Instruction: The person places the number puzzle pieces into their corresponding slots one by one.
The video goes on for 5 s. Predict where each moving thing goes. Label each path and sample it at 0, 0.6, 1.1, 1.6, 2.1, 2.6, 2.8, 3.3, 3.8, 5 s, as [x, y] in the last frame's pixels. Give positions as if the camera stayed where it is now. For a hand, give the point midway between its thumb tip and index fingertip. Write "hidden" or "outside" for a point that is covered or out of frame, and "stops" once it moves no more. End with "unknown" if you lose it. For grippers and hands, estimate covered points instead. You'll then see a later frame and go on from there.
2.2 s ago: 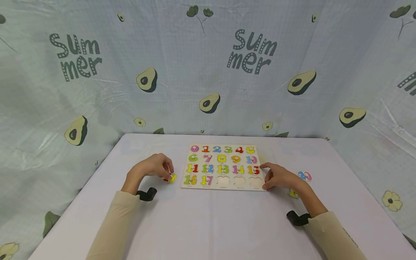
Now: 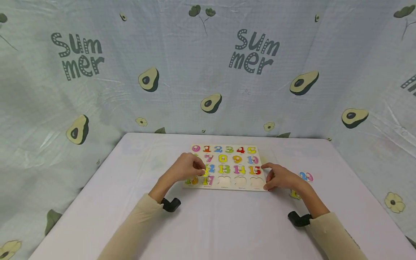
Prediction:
red and yellow number 18 piece: [203, 172] [218, 179] [225, 180] stops
left hand: [202, 172] [218, 178] [224, 180] [225, 181] [224, 182] [223, 182] [223, 181] [217, 170] [188, 159] [187, 171]
right hand: [259, 178] [260, 178] [260, 178] [259, 178] [259, 178] [259, 178] [259, 178] [260, 178] [260, 175] [295, 194]

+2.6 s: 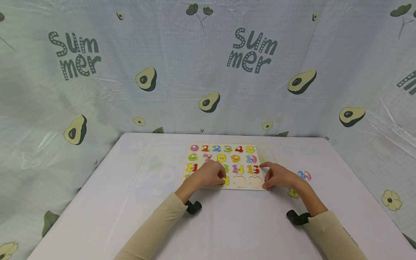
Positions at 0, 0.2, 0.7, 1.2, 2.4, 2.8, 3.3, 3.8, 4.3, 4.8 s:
yellow and green number 19 piece: [294, 193] [294, 193] [294, 193] [294, 193] [295, 191] [295, 192] [293, 190] [282, 184] [266, 180] [248, 178]
left hand: [222, 181] [222, 180] [216, 169] [186, 159] [185, 170] stops
right hand: [258, 177] [258, 177] [258, 177] [259, 174] [293, 193] [292, 193] [291, 191] [278, 184] [262, 180] [244, 177]

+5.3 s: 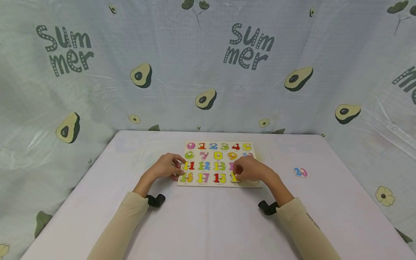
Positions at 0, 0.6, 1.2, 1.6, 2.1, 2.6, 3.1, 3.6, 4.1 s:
blue and pink number 20 piece: [300, 172] [300, 172] [300, 172] [300, 172] [300, 172] [301, 173] [301, 173] [299, 170] [279, 168]
right hand: [233, 177] [233, 178] [233, 178] [251, 166] [285, 163] [298, 171] [298, 173] [296, 171] [275, 169]

